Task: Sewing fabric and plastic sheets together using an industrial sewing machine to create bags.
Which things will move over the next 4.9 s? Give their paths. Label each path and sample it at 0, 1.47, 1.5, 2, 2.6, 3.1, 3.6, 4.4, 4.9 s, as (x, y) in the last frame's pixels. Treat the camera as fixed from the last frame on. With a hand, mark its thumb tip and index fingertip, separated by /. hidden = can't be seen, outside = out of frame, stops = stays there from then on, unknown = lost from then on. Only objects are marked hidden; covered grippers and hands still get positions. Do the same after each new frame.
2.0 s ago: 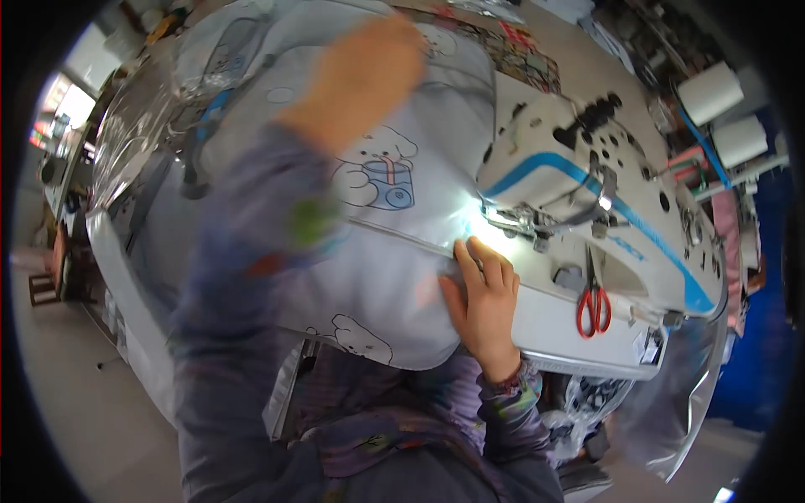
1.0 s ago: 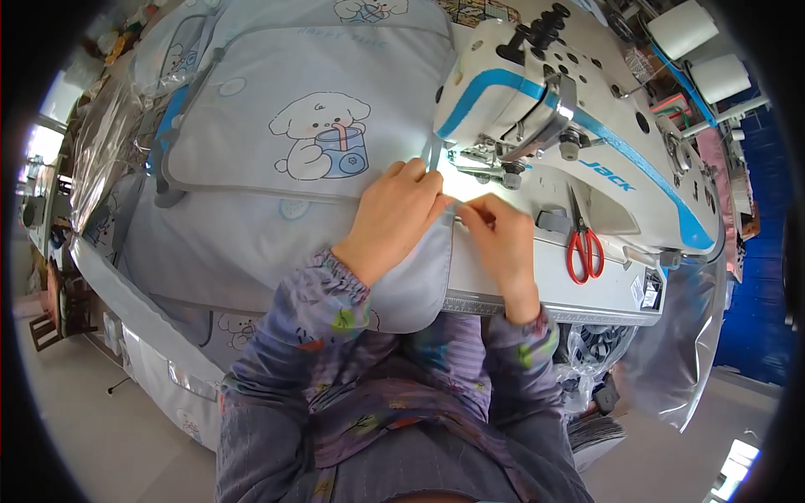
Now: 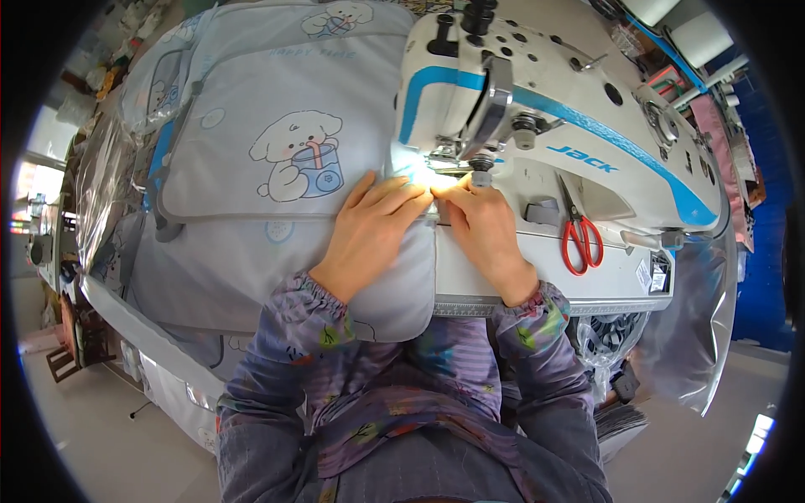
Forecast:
grey puppy-print fabric cover with clear plastic panel: (289, 195) (285, 174) (284, 176) (268, 160) (265, 164) (256, 172) (260, 190) (288, 230) (285, 239)
left hand: (403, 218)/(424, 196) (371, 320)/(394, 301) (354, 318)/(375, 296) (333, 286)/(353, 261) (331, 275)/(355, 254) (340, 237)/(365, 218) (409, 228)/(408, 223) (404, 293)/(418, 262) (408, 286)/(423, 245)
right hand: (454, 201)/(440, 186) (449, 203)/(431, 186) (449, 202)/(431, 185) (450, 199)/(432, 184) (451, 199)/(431, 182) (450, 201)/(429, 184) (417, 326)/(406, 308) (482, 344)/(475, 312) (437, 288)/(438, 224)

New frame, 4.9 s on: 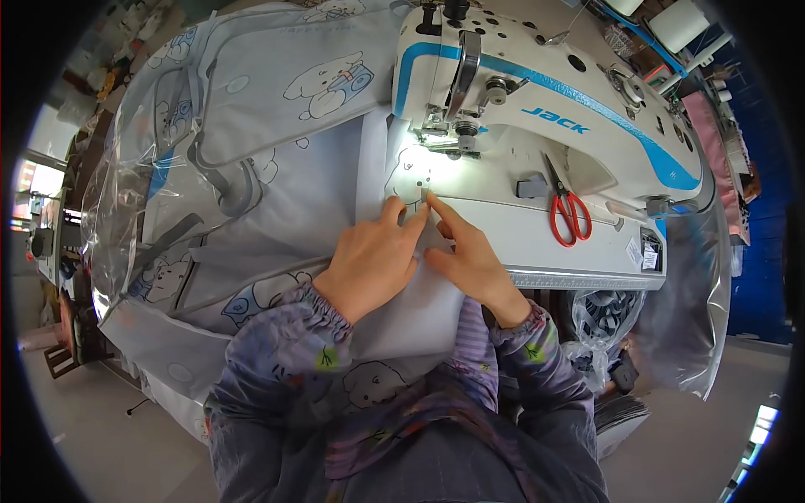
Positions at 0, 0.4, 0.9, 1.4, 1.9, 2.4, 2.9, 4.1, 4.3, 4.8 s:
grey puppy-print fabric cover with clear plastic panel: (289, 207) (293, 206) (291, 194) (288, 192) (283, 175) (278, 241) (264, 260) (289, 189) (290, 172) (292, 154)
left hand: (404, 253)/(418, 214) (406, 254)/(418, 215) (414, 206)/(415, 190) (413, 197)/(411, 194) (385, 151)/(391, 145) (261, 291)/(240, 268) (239, 282)/(230, 272) (192, 203)/(173, 218) (196, 177)/(177, 190) (204, 110)/(185, 119)
right hand: (432, 255)/(432, 197) (435, 252)/(428, 191) (449, 207)/(430, 165) (450, 188)/(437, 164) (427, 189)/(427, 166) (400, 284)/(398, 236) (418, 352)/(413, 306) (421, 195)/(424, 167) (421, 197)/(423, 169) (422, 204)/(425, 175)

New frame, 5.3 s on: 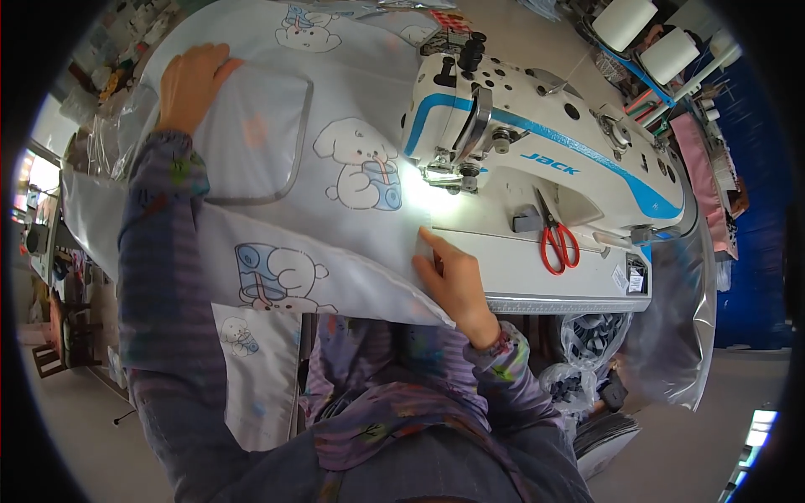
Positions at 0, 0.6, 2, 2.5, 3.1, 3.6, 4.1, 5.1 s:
grey puppy-print fabric cover with clear plastic panel: (296, 163) (301, 174) (269, 211) (269, 211) (269, 211) (269, 211) (271, 203) (281, 197)
black buckle with grey strap: hidden hidden (451, 240) (443, 272) (441, 256) hidden hidden (387, 160)
left hand: (236, 59)/(216, 64) (258, 280)/(249, 249) (440, 248)/(452, 248) (425, 262)/(447, 265) (435, 252)/(428, 251) (402, 191)/(406, 183) (399, 214)/(414, 203) (357, 369)/(377, 347)
right hand: (418, 262)/(425, 230) (438, 318)/(443, 298) (489, 256)/(475, 241) (459, 257)/(474, 258) (462, 250)/(462, 239) (423, 196)/(431, 207) (439, 209)/(432, 196) (424, 244)/(424, 204)

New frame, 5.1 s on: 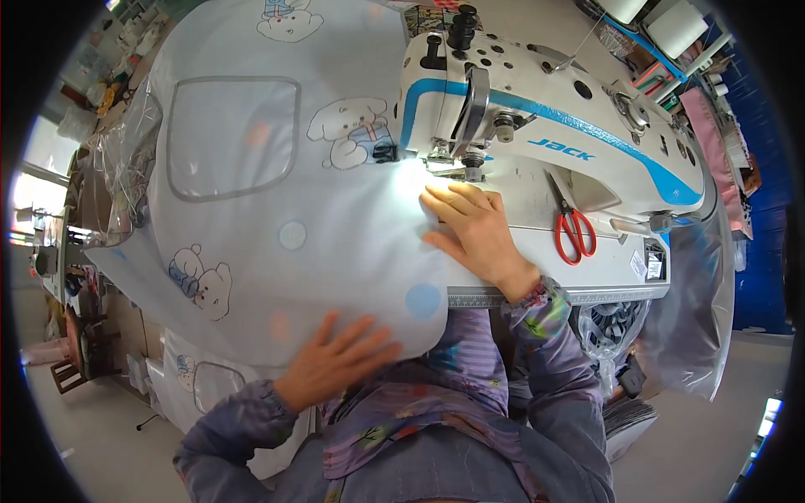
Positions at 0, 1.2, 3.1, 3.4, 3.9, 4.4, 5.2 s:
grey puppy-print fabric cover with clear plastic panel: (277, 201) (280, 131) (286, 232) (253, 261) (266, 287) (265, 260) (258, 223)
left hand: (369, 370)/(387, 348) (324, 235)/(341, 223) (189, 246)/(183, 239) (158, 423)/(148, 413) (212, 456)/(207, 440) (197, 423)/(199, 405) (163, 356)/(156, 345)
right hand: (431, 238)/(428, 197) (428, 232)/(426, 190) (370, 429)/(344, 429) (445, 314)/(434, 295) (427, 222)/(426, 188) (429, 230)/(427, 195) (427, 234)/(426, 196)

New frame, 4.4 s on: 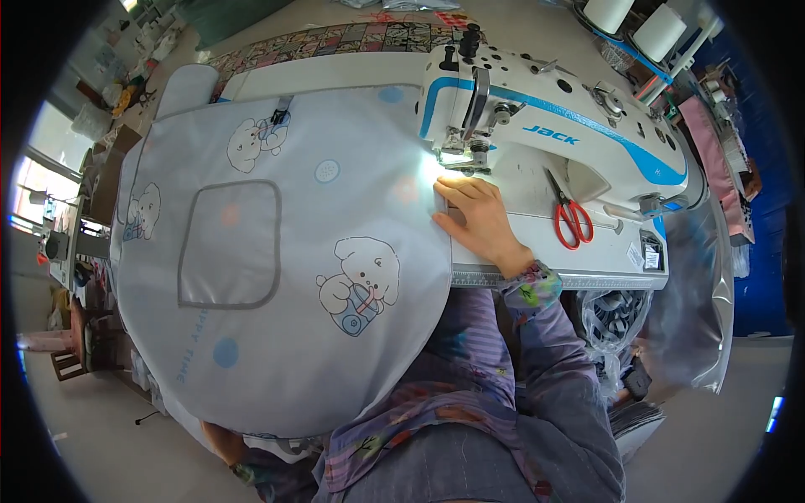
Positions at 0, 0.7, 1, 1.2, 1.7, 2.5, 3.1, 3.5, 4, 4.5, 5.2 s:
grey puppy-print fabric cover with clear plastic panel: (287, 245) (283, 210) (283, 200) (279, 213) (273, 234) (288, 213) (286, 182) (284, 165) (284, 168) (282, 166) (279, 158)
left hand: (203, 407)/(206, 390) (176, 334)/(169, 324) (196, 314)/(182, 297) (191, 312)/(181, 286) (231, 332)/(217, 319) (195, 329)/(190, 338) (181, 278)/(176, 290) (182, 235)/(175, 246) (421, 214)/(429, 190) (412, 224)/(432, 207) (425, 201)/(435, 186)
right hand: (441, 217)/(440, 186) (440, 220)/(439, 186) (438, 217)/(437, 183) (435, 239)/(434, 208) (344, 376)/(343, 369) (445, 208)/(435, 183) (439, 219)/(435, 185) (437, 228)/(434, 196) (440, 225)/(436, 190) (470, 205)/(457, 196) (452, 194)/(454, 173)

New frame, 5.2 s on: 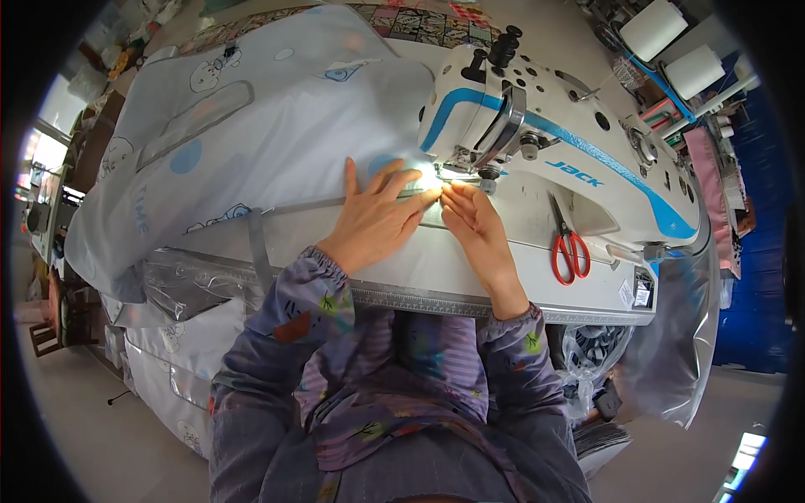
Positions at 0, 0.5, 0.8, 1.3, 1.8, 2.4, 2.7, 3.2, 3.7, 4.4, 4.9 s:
grey puppy-print fabric cover with clear plastic panel: (258, 151) (252, 172) (221, 200) (229, 204) (252, 188) (243, 183) (240, 179) (241, 171) (241, 158) (242, 147) (244, 133)
left hand: (416, 214)/(429, 198) (410, 227)/(417, 209) (347, 347)/(340, 320) (187, 323)/(174, 329) (168, 350)/(170, 338) (124, 378)/(127, 372) (131, 388)/(134, 384) (127, 389)/(133, 384) (121, 377)/(125, 374) (110, 352)/(111, 344) (106, 322)/(110, 311)
right hand: (448, 211)/(452, 186) (361, 356)/(346, 332) (326, 334)/(309, 320) (329, 400)/(318, 398) (356, 438)/(353, 439) (353, 438)/(349, 438) (365, 436)/(362, 437) (371, 412)/(380, 412) (374, 392)/(374, 386) (379, 358)/(386, 358) (378, 358)/(383, 350)

